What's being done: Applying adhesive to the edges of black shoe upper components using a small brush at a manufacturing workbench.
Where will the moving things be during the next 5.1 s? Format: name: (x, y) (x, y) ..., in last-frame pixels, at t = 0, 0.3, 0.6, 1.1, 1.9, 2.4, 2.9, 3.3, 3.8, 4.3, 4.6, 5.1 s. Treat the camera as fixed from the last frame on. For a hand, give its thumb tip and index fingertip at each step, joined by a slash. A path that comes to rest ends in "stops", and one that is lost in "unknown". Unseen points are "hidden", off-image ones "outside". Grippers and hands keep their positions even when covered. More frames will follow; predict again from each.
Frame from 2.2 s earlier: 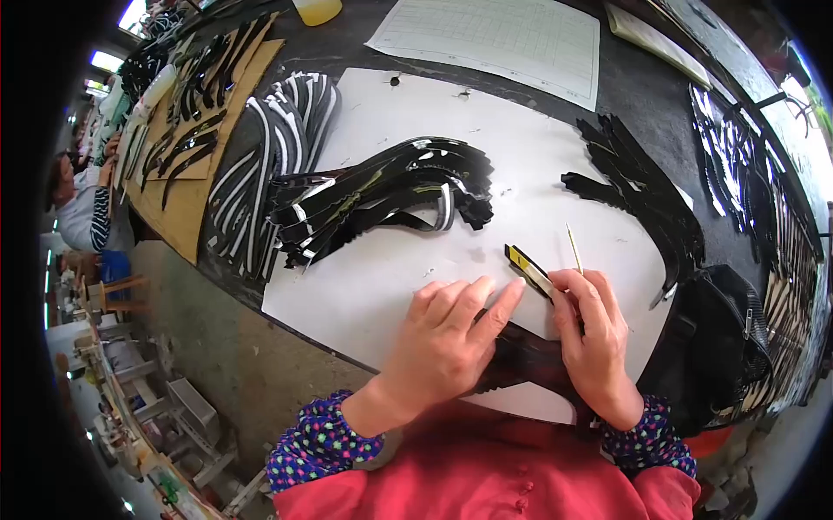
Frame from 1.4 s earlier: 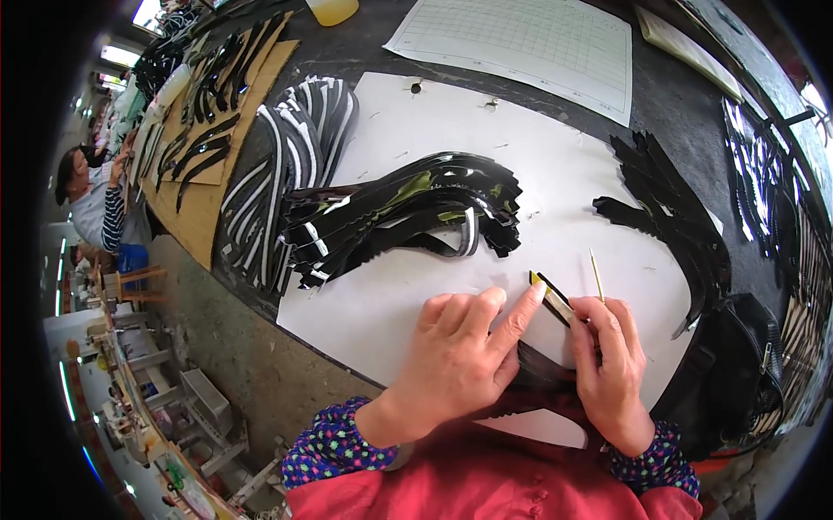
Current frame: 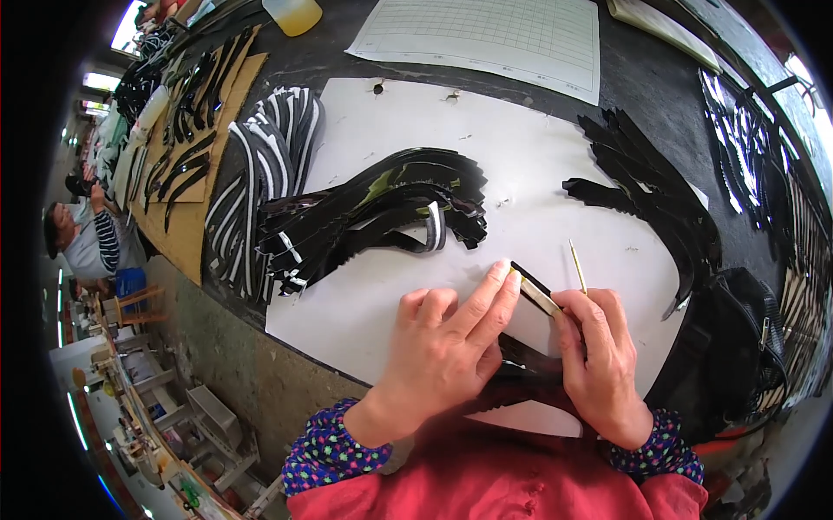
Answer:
yellow and white template strip: (536, 294) (537, 295) (542, 291) (561, 257) (564, 288) (542, 281) (533, 275) (533, 276) (526, 274) (538, 286) (547, 332) (552, 315)
thin gold brush-like stick: (578, 269) (582, 277) (587, 271) hidden hidden (595, 275) (590, 279) (593, 274) (554, 266) (582, 303) (587, 355) (599, 347)
glossy black shoe strip: (547, 291) (550, 294) (554, 291) hidden hidden (527, 267) (527, 267) (527, 267) (541, 280) (541, 278) (548, 301) (548, 301)
glossy black shoe strip: hidden hidden hidden hidden hidden hidden hidden hidden hidden (537, 352) (537, 350) (542, 319)
left hand: (481, 329)/(516, 281) (480, 330)/(519, 282) (483, 328)/(537, 287) (541, 302)/(552, 260) (518, 298)/(530, 277) (502, 323)/(537, 284) (496, 327)/(529, 290) (500, 329)/(528, 284) (489, 308)/(523, 273) (469, 380)/(484, 365) (476, 340)/(475, 311) (502, 289)/(498, 286)
right hand: (561, 321)/(559, 293) (569, 324)/(566, 302) (574, 319)/(570, 298) (594, 288)/(593, 266) (630, 208)/(598, 221) (568, 268)/(548, 274) (542, 275)/(535, 277) (545, 271)/(536, 276) (554, 302)/(546, 289) (556, 296)/(555, 288) (568, 343)/(565, 339) (566, 337)/(571, 327)

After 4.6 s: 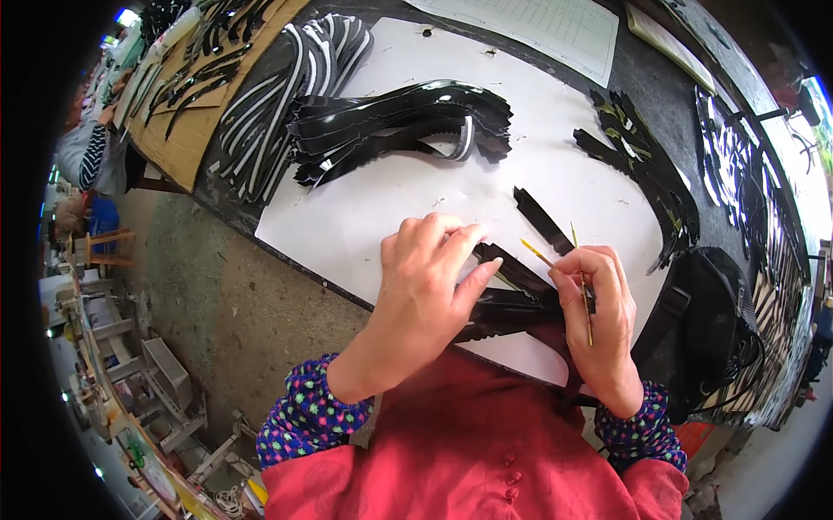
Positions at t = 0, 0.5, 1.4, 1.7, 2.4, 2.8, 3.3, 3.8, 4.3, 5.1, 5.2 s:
yellow and white template strip: (547, 260) (554, 242) (526, 246) (523, 243) (524, 245) (527, 247) (523, 247) (530, 249) (527, 240) (525, 233) (526, 233)
thin gold brush-like stick: (583, 286) (596, 276) (552, 273) (548, 275) (559, 285) (562, 293) (557, 295) (574, 296) (589, 246) (577, 241) (578, 240)
glossy black shoe strip: (534, 282) (538, 257) (532, 245) (531, 244) (534, 249) (535, 251) (532, 252) (540, 255) hidden hidden hidden
left hand: (477, 263)/(481, 231) (506, 220)/(504, 214) (476, 267)/(502, 221) (472, 267)/(504, 226) (473, 268)/(502, 222) (467, 268)/(502, 226) (480, 270)/(516, 249) (479, 267)/(519, 250) (486, 263)/(524, 247) stops
right hand: (565, 275)/(564, 266) (564, 266)/(572, 252) (536, 266)/(538, 242) (531, 267)/(533, 245) (542, 277)/(546, 256) (548, 284)/(556, 258) (545, 288)/(552, 259) (564, 290)/(562, 261) (560, 232)/(539, 233) (546, 225)/(531, 235) (545, 226)/(531, 236)

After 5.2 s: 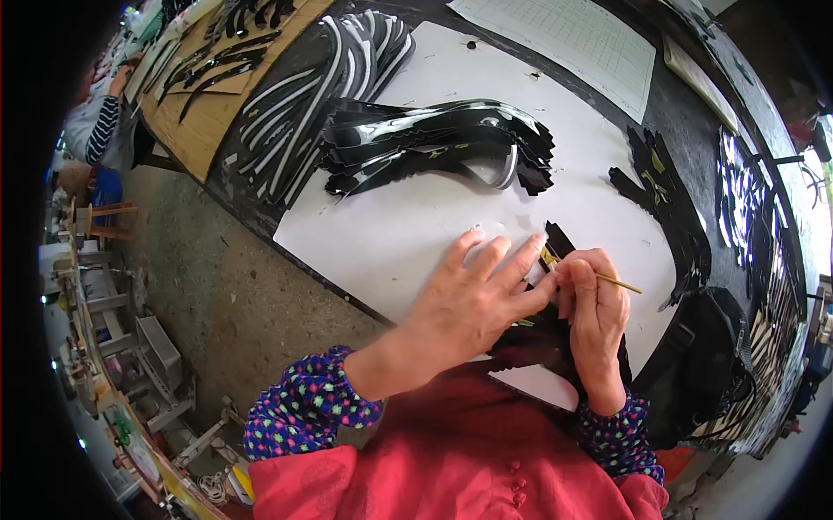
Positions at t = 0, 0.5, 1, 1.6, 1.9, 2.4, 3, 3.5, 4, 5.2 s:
yellow and white template strip: (551, 263) (548, 257) (549, 260) (544, 270) (548, 280) (523, 298) (526, 300) (525, 299) (515, 287) (518, 288)
thin gold brush-like stick: (601, 276) (577, 303) (573, 302) (571, 309) (582, 322) (556, 338) (564, 349) (563, 349) (574, 301) (558, 318)
glossy black shoe strip: hidden (553, 275) (555, 251) (571, 289) stops
glossy black shoe strip: hidden (544, 307) (540, 301) (538, 310) (538, 310) (532, 298) (539, 302) (539, 301) (518, 284) (525, 287)
left hand: (511, 289)/(546, 277) (507, 282)/(549, 263) (495, 283)/(504, 263) (507, 356)/(507, 333) (504, 352)/(511, 317) (510, 348)/(502, 307) (512, 348)/(502, 307) (505, 343)/(519, 301) (505, 341)/(516, 302) (511, 340)/(523, 300)
right hand: (572, 259)/(556, 267) (563, 291)/(566, 276) (563, 289)/(565, 276) (560, 295)/(563, 280) (568, 302)/(577, 288) (543, 324)/(544, 310) (550, 334)/(552, 320) (552, 338)/(553, 320) (535, 290)/(527, 291) (546, 305)/(548, 292)

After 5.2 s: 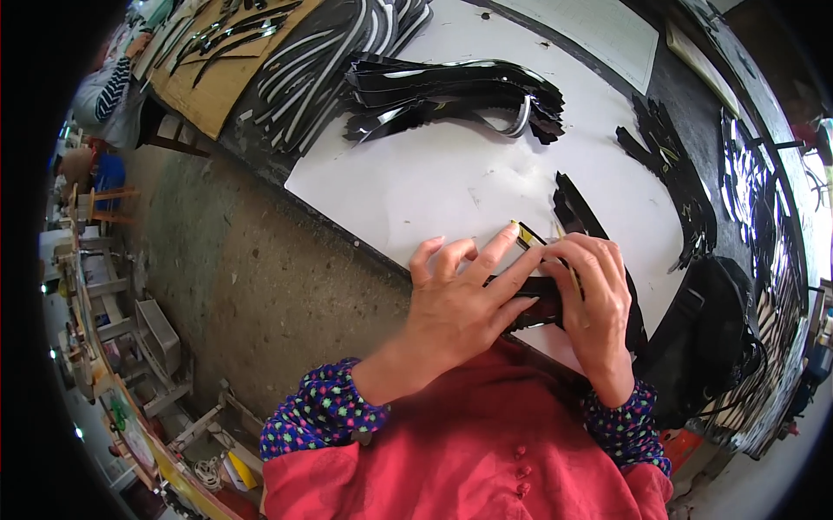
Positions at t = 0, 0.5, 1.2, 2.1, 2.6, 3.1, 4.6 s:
yellow and white template strip: (531, 242) (598, 205) (600, 214) (548, 234) (548, 233) (545, 233) (541, 224)
thin gold brush-like stick: (571, 270) (612, 249) (622, 256) (576, 273) (576, 273) (572, 272) (593, 229)
glossy black shoe strip: (539, 238) (594, 212) hidden hidden hidden hidden hidden
glossy black shoe strip: hidden (560, 272) (580, 257) (557, 230) (557, 229) (555, 229) (543, 214)
left hand: (523, 299)/(535, 254) (503, 289)/(511, 272) (541, 244)/(543, 233) (531, 294)/(529, 244) (533, 291)/(529, 245) (529, 290)/(530, 235) (531, 286)/(538, 230)
right hand: (559, 258)/(561, 242) (605, 233)/(609, 221) (612, 230)/(618, 221) (567, 257)/(567, 236) (566, 254)/(565, 236) (563, 260)/(564, 234) (557, 216)/(551, 219)

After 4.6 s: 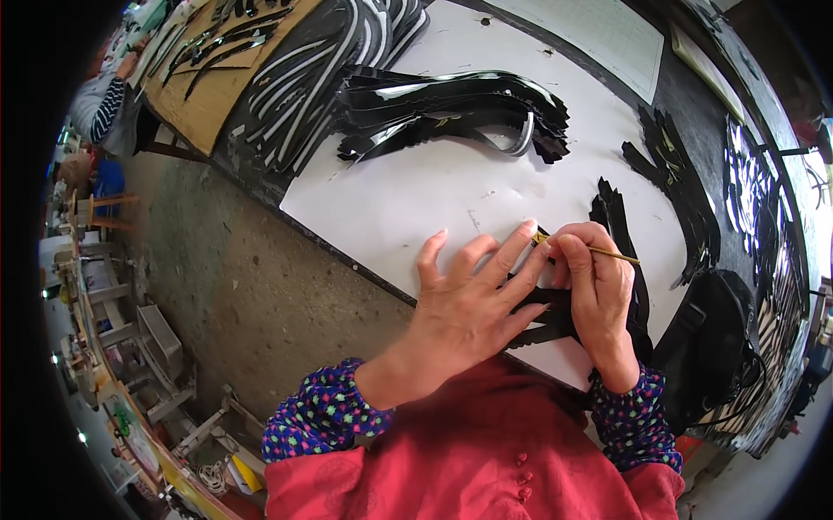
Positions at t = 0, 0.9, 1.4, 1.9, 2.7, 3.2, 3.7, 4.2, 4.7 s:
yellow and white template strip: (543, 242) (551, 241) (585, 222) (585, 222) (597, 227) (549, 259) (550, 257) (559, 236) (552, 221)
thin gold brush-like stick: (596, 250) (582, 285) (615, 266) (614, 266) (627, 277) (596, 303) (595, 286) hidden hidden
glossy black shoe strip: (545, 234) (561, 238) (601, 215) (599, 220) hidden hidden hidden hidden hidden
glossy black shoe strip: hidden hidden (569, 294) (579, 293) (584, 266) (561, 254) (558, 249) hidden hidden
left hand: (532, 304)/(540, 249) (519, 302)/(528, 247) (502, 299)/(520, 278) (513, 283)/(527, 268) (534, 231)/(544, 225) (533, 291)/(538, 260) (532, 301)/(532, 254) (555, 299)/(546, 264) (567, 272)/(555, 225)
right hand: (560, 237)/(553, 239) (570, 267)/(573, 253) (603, 241)/(606, 233) (604, 246)/(607, 239) (611, 253)/(619, 246) (571, 278)/(577, 268) (574, 267)/(579, 257) (588, 259)/(584, 250) (571, 242)/(576, 230)

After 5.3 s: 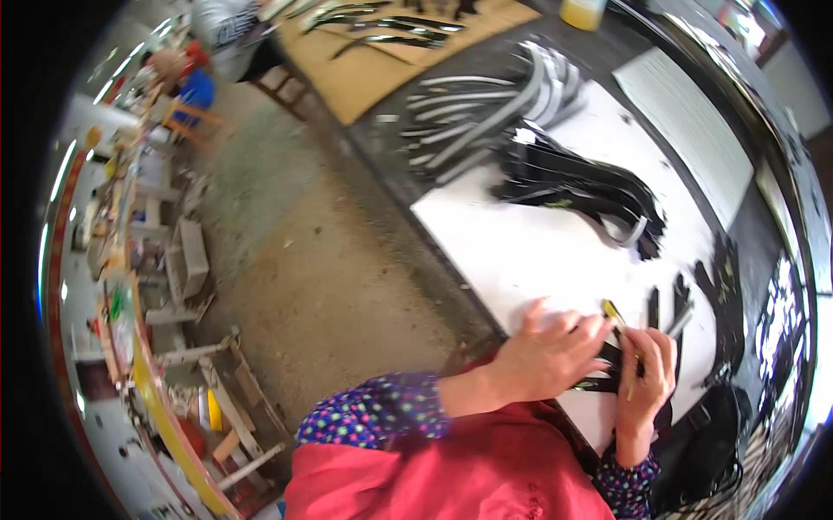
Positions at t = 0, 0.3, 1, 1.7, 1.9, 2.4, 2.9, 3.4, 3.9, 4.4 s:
yellow and white template strip: (617, 318) (618, 330) (614, 329) (613, 327) (612, 327) (621, 340) (611, 320) (612, 320) (614, 315) (656, 303)
thin gold brush-like stick: (633, 368) (635, 366) (633, 366) (631, 365) (630, 364) (676, 355) (653, 337) (652, 337) (635, 355) (664, 341)
glossy black shoe strip: (616, 309) (623, 324) (621, 325) (621, 325) (621, 325) (618, 311) (618, 311) (618, 311) (623, 317) (654, 317)
left hand: (598, 366)/(610, 321) (593, 367)/(602, 328) (591, 366)/(597, 330) (588, 359)/(601, 322) (587, 359)/(601, 327) (584, 357)/(608, 331) (586, 360)/(608, 336) (586, 360)/(607, 336) (590, 348)/(611, 320) (589, 386)/(601, 357)
right hand: (627, 340)/(633, 332) (625, 347)/(634, 336) (622, 349)/(632, 336) (623, 351)/(631, 335) (622, 352)/(630, 336) (660, 339)/(660, 327) (629, 320)/(622, 317) (628, 319)/(623, 319) (627, 337)/(633, 328) (658, 325)/(664, 318)

